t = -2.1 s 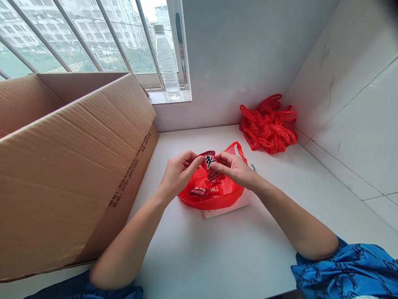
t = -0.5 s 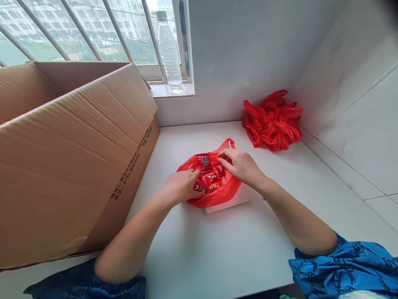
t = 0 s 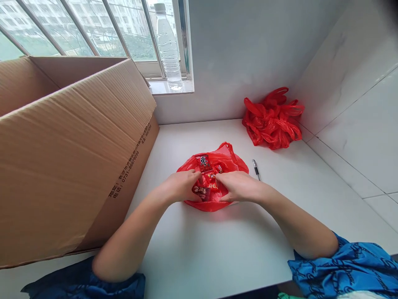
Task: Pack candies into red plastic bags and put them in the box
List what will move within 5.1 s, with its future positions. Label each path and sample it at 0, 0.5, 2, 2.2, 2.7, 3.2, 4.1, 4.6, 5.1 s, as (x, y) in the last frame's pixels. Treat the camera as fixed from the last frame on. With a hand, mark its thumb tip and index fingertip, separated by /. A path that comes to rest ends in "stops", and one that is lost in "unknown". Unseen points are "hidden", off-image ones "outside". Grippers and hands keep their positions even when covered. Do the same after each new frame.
dark red candy packet with white label: (200, 191) (201, 167) (195, 181) stops
small red candy with gold lettering: (212, 185) (212, 185) (212, 185) (212, 185) (212, 185) (212, 185) (212, 185) (211, 178) (213, 173)
small red and gold wrapped candy: (211, 176) (213, 175) (213, 163) (214, 161) (212, 158) (212, 157) (214, 177) stops
left hand: (198, 196)/(197, 188) (206, 171)/(197, 172) (213, 164)/(209, 168) (211, 163)/(204, 169) (209, 156)/(202, 168) (208, 156)/(200, 169) (201, 183)/(191, 187) (209, 181)/(195, 184) (212, 175)/(195, 180)
right hand: (225, 198)/(226, 189) (224, 192)/(223, 186) (217, 160)/(217, 165) (218, 155)/(218, 161) (217, 155)/(218, 163) (217, 156)/(221, 166) (217, 189)/(217, 188) (215, 181)/(214, 176) (217, 171)/(216, 175)

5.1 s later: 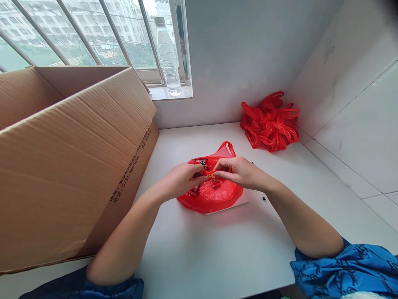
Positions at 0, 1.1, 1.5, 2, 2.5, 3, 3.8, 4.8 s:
dark red candy packet with black label: (203, 164) (203, 164) hidden hidden hidden hidden (207, 167) (212, 164)
small red candy with gold lettering: (212, 176) (215, 190) stops
small dark red wrapped candy: hidden (221, 172) (217, 167) (212, 168) (213, 166) (213, 165) (223, 186) (223, 186)
left hand: (211, 178)/(194, 183) (202, 169)/(204, 165) (212, 166)/(209, 168) (213, 162)/(213, 165) (212, 164)/(205, 172) (212, 162)/(209, 165) (205, 170)/(204, 163) (213, 165)/(208, 165)
right hand: (216, 174)/(216, 178) (222, 175)/(222, 170) (220, 172)/(215, 165) (217, 165)/(218, 166) (216, 159)/(216, 163) (214, 159)/(216, 164) (215, 168)/(211, 160) (219, 153)/(216, 150)

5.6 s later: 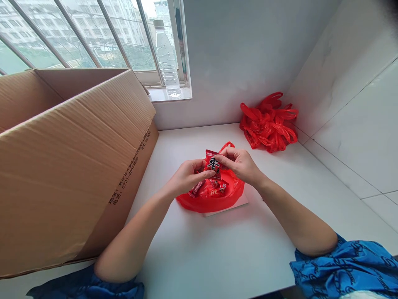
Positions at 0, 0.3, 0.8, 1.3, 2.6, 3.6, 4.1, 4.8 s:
dark red candy packet with black label: (213, 164) (212, 164) (216, 167) (223, 164) (207, 170) stops
dark red candy packet with white label: (197, 188) (197, 188) (197, 188) (197, 188) (197, 175) (211, 159) (216, 161) (214, 162)
left hand: (217, 172)/(214, 174) (217, 173)/(213, 175) (219, 177)/(205, 181) (194, 165)/(193, 170) (198, 181)/(198, 172) (213, 170)/(210, 171) (213, 168)/(207, 175) (212, 168)/(203, 177)
right hand: (216, 157)/(218, 164) (214, 159)/(215, 164) (214, 161)/(220, 167) (221, 158)/(223, 162) (221, 169)/(213, 168) (217, 156)/(221, 168) stops

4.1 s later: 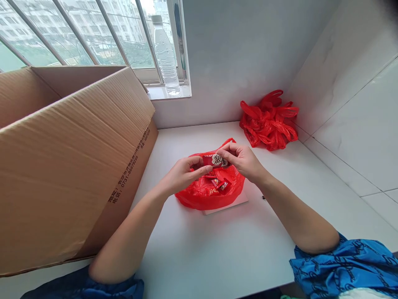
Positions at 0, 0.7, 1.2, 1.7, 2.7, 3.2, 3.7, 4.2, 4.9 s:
red plastic bag: (210, 184) (210, 184) (210, 184) (208, 183) (198, 152) (193, 152) (197, 153) (202, 170) (195, 165)
dark red candy packet with white label: (216, 159) (213, 160) (209, 181) (209, 181) (205, 159) (204, 169) hidden hidden hidden
left hand: (212, 166)/(207, 174) (211, 166)/(202, 176) (197, 176)/(189, 183) (188, 181)/(186, 180) (165, 130)/(168, 129) (198, 148)/(187, 113) (181, 127)/(189, 134) (185, 129)/(188, 138) (166, 130)/(168, 134)
right hand: (219, 151)/(218, 157) (218, 153)/(219, 160) (223, 156)/(222, 161) (231, 150)/(236, 152) (222, 133)/(227, 107) (199, 132)/(206, 118) (221, 128)/(238, 86) (220, 124)/(222, 104) (211, 143)/(200, 138)

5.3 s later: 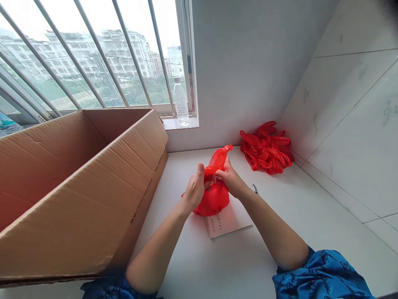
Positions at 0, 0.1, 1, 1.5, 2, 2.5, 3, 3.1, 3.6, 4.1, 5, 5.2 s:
red plastic bag: (211, 195) (211, 197) (209, 196) (210, 193) (210, 195) (207, 194) (205, 192) (206, 192) (205, 188) (210, 198) stops
left hand: (206, 166)/(214, 185) (211, 167)/(213, 185) (208, 165)/(207, 170) (211, 177)/(215, 180) (204, 172)/(209, 168) (207, 169)/(204, 166) (201, 163)/(196, 159) (199, 163)/(194, 159) (191, 163)/(185, 160) (210, 189)/(209, 178) unknown
right hand: (211, 172)/(212, 158) (210, 175)/(211, 156) (210, 168)/(201, 160) (215, 165)/(213, 173) (212, 180)/(207, 181) (218, 180)/(212, 183) (221, 179)/(215, 181) (223, 181)/(218, 184) (229, 192)/(230, 193) (209, 201)/(205, 176) (208, 206)/(206, 183) (207, 208)/(206, 184)

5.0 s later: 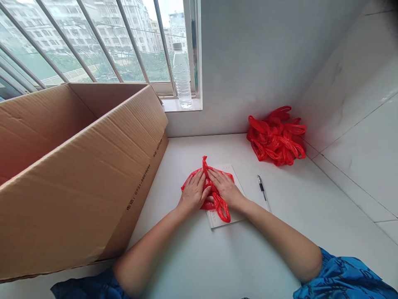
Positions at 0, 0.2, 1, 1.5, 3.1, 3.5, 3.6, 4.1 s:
red plastic bag: (208, 187) (208, 187) (208, 187) (208, 187) hidden hidden (9, 164) (82, 170)

